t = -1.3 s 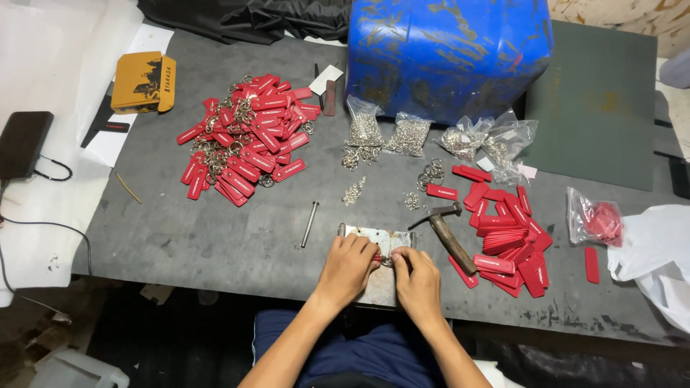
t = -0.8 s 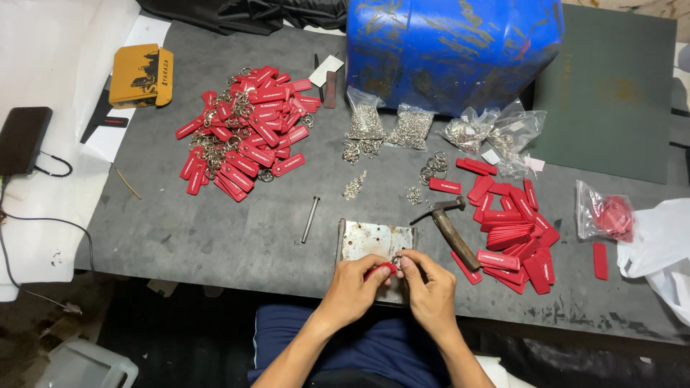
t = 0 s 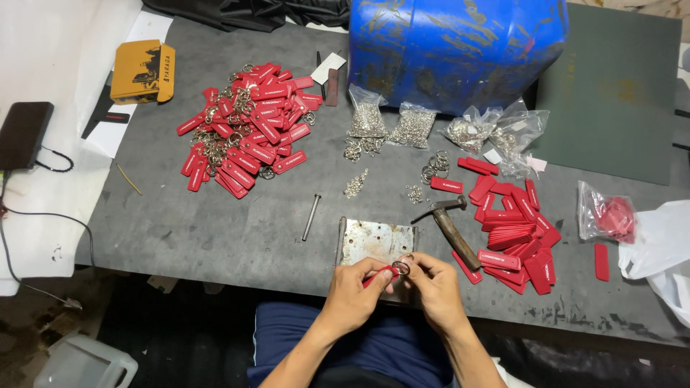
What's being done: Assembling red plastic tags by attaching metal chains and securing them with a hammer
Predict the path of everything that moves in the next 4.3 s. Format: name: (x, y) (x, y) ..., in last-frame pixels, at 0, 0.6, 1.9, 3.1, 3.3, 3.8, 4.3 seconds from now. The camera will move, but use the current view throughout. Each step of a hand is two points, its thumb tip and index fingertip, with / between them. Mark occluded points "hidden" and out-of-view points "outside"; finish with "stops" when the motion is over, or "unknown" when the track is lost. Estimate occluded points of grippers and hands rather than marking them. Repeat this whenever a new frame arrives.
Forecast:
red tag with metal chain and ring: (386, 273) (353, 268) hidden hidden hidden hidden hidden
red plastic tag with white lettering: (500, 260) (500, 260) (500, 260) (505, 258) (432, 264) (386, 258) (396, 259)
left hand: (390, 273)/(393, 278) (351, 254)/(354, 250) (278, 205)/(283, 197) (447, 270)/(454, 268) (408, 252)/(410, 241) (332, 251)/(335, 242) (392, 263)/(396, 249)
right hand: (404, 262)/(399, 270) (359, 267)/(359, 251) (304, 210)/(302, 201) (508, 272)/(519, 262) (443, 275)/(449, 262) (397, 258)/(398, 246) (409, 248)/(404, 244)

